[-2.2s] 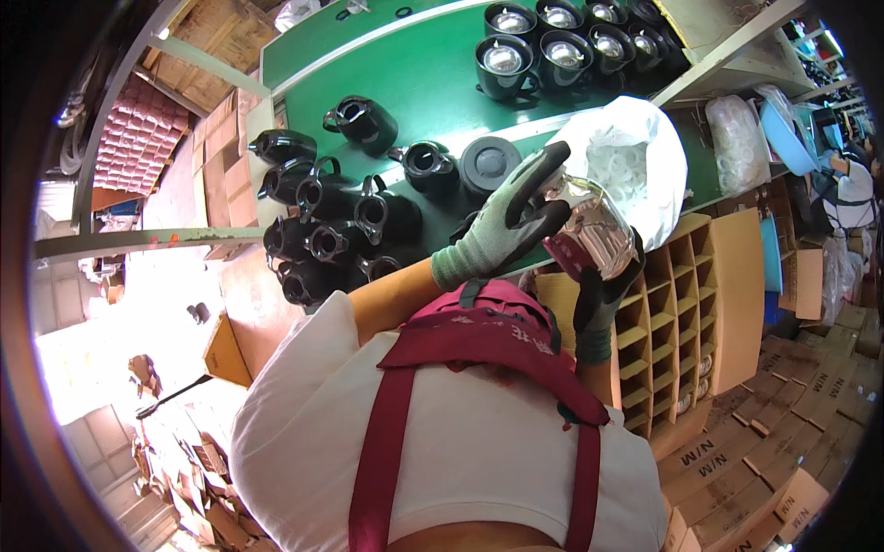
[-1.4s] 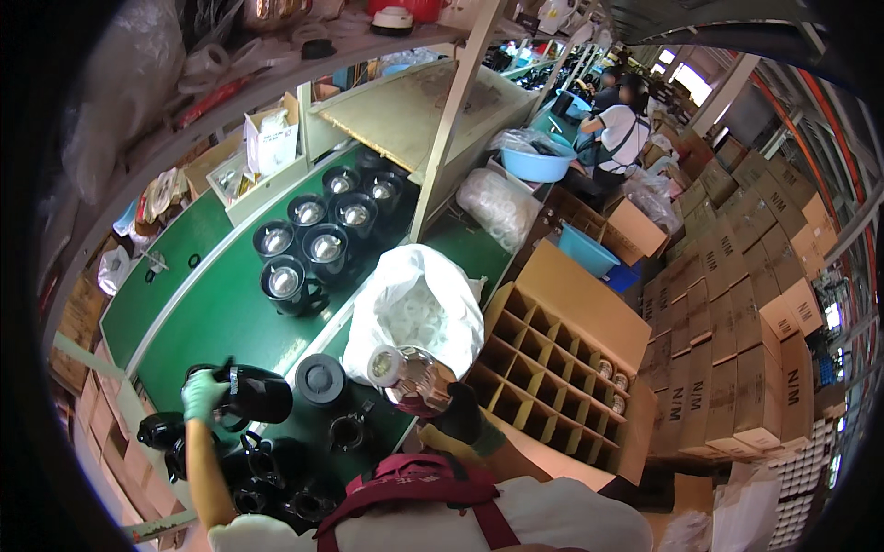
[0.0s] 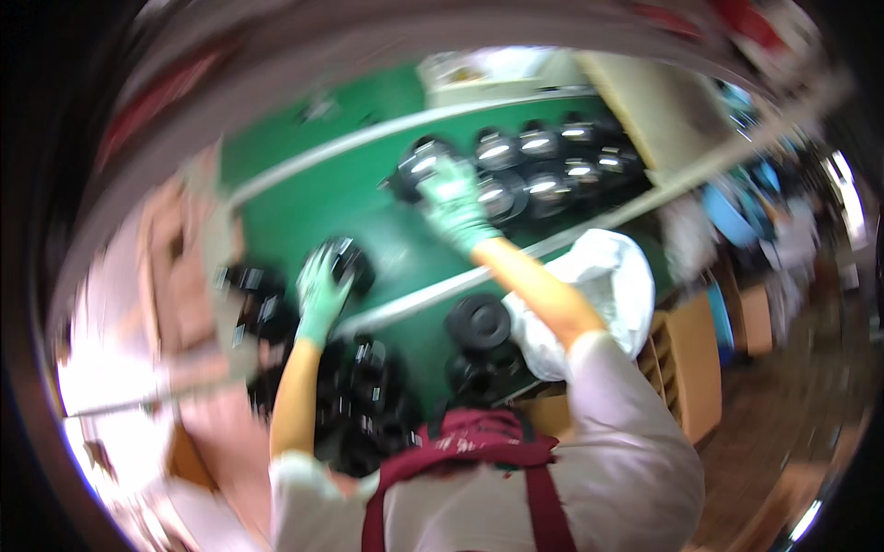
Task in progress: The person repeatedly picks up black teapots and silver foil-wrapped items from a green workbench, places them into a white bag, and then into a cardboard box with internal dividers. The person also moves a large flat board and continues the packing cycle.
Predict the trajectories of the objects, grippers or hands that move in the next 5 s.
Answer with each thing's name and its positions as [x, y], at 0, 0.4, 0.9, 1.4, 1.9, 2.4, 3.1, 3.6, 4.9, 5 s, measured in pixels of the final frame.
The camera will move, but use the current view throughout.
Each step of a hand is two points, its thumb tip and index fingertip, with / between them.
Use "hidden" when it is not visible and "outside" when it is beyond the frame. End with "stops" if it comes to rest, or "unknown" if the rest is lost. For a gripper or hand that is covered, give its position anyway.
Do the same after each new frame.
black plastic jug: [421, 168] [431, 172] [444, 174] stops
black plastic jug: [478, 375] [478, 375] [478, 375] [478, 375] [478, 375] [478, 375] [478, 375] [486, 366] [461, 333] [448, 294]
black plastic jug: [341, 268] [383, 276] [413, 308] [413, 308] [413, 308] [413, 308] [413, 308] [413, 308] hidden hidden
silver glass flask liner: [683, 425] [683, 425] [683, 425] [659, 433] [672, 428] [627, 402] [584, 408] [594, 420] hidden hidden
translucent white gasket ring: hidden hidden hidden hidden hidden [637, 392] [556, 395] [591, 406] hidden hidden
left hand: [348, 275]/[331, 246] [372, 300]/[376, 270] [470, 290]/[478, 274] [561, 331]/[562, 321] [568, 330]/[567, 318] [643, 388]/[641, 375] [553, 389]/[553, 383] [476, 361]/[477, 352] [428, 351]/[419, 319] [407, 327]/[401, 302]
right hand: [422, 202]/[424, 186] [419, 227]/[419, 198] [658, 429]/[664, 427] [654, 430]/[664, 427] [667, 424]/[678, 428] [632, 427]/[638, 414] [553, 425]/[588, 399] [578, 410]/[598, 370] [522, 370]/[525, 313] [492, 329]/[495, 276]

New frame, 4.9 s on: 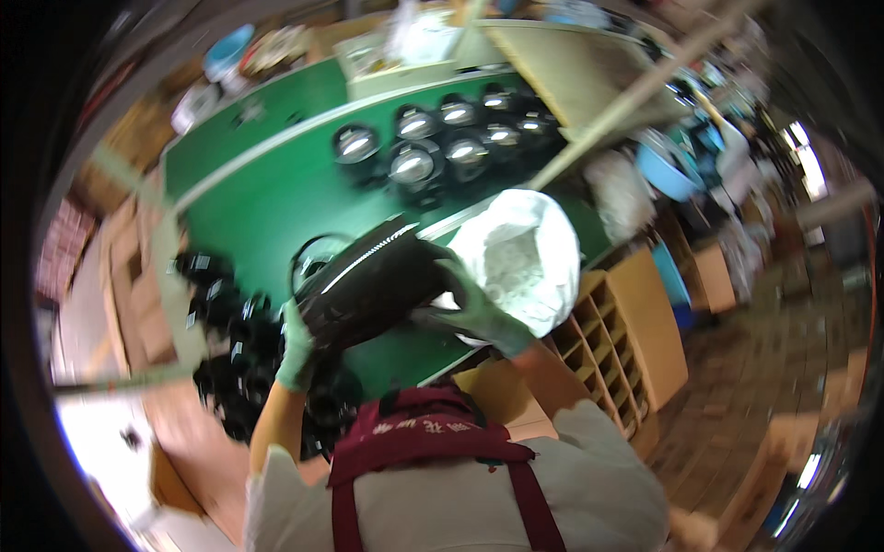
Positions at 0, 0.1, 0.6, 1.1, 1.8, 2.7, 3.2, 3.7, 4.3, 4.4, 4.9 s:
black plastic jug: [367, 284] [358, 250] [363, 190] [371, 193] stops
silver glass flask liner: [631, 432] [631, 432] [631, 432] [631, 432] [631, 432] [617, 434] [644, 427] [542, 303] [519, 301] [519, 301] [504, 294]
translucent white gasket ring: hidden hidden hidden hidden hidden hidden [509, 283] [495, 279] [483, 340] [483, 339] [438, 294]
left hand: [340, 307]/[333, 278] [325, 289]/[320, 266] [332, 316]/[333, 298] [428, 286]/[437, 271] [486, 302]/[489, 288] [479, 287]/[483, 281] [499, 278]/[510, 273] [499, 275]/[503, 271] [485, 330]/[483, 327] [475, 331]/[474, 325] [435, 298]/[436, 293]
right hand: [424, 314]/[423, 255] [395, 276]/[395, 224] [357, 221]/[354, 197] [597, 380]/[613, 378] [601, 455]/[615, 455] [606, 439]/[626, 435] [633, 435]/[642, 434] [536, 315]/[562, 296] [487, 341]/[491, 327] [487, 348]/[488, 332] [490, 311]/[534, 274]

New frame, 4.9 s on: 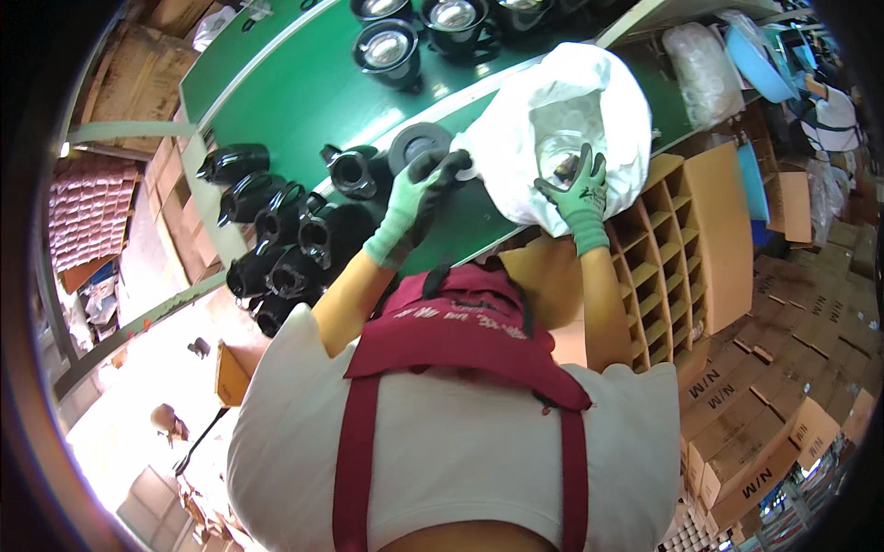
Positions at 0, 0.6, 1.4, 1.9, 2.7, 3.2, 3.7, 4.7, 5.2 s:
black plastic jug: [359, 171] [359, 171] [359, 171] [359, 171] [290, 147] [418, 229] [343, 174] [327, 146] [281, 248]
silver glass flask liner: [561, 164] [556, 200] [529, 243] [542, 271] [531, 246] hidden hidden hidden hidden
translucent white gasket ring: [466, 160] [493, 168] [484, 191] [525, 228] [503, 211] hidden hidden hidden hidden
left hand: [460, 166]/[465, 159] [484, 185]/[487, 157] [487, 216]/[490, 173] [503, 246]/[521, 196] [246, 161]/[247, 139] [335, 254]/[343, 201] [298, 190]/[299, 166] [326, 142]/[323, 135] [344, 411]/[326, 417]
right hand: [543, 182]/[599, 143] [567, 237]/[597, 194] [554, 253]/[528, 210] [537, 275]/[530, 229] [535, 259]/[535, 226] [477, 227]/[474, 181] [385, 150]/[379, 105] [394, 165]/[388, 140] [397, 358]/[391, 352]

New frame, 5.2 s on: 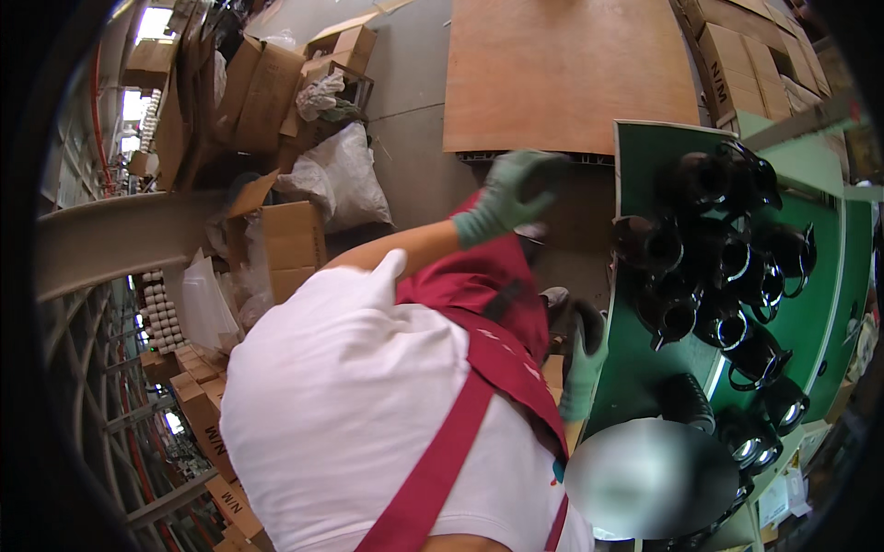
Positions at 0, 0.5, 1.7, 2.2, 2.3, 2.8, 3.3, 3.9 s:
large plywood board: [566, 72] [566, 72] [523, 42] [489, 39] [475, 29] outside outside outside
left hand: [549, 195]/[557, 163] [423, 158]/[412, 163] [366, 70]/[372, 85] [320, 62]/[326, 67] [303, 43]/[310, 50] outside outside outside
right hand: [577, 320]/[583, 307] [526, 198]/[520, 195] [516, 111]/[514, 112] [398, 57]/[408, 59] [363, 34]/[383, 34] outside outside outside

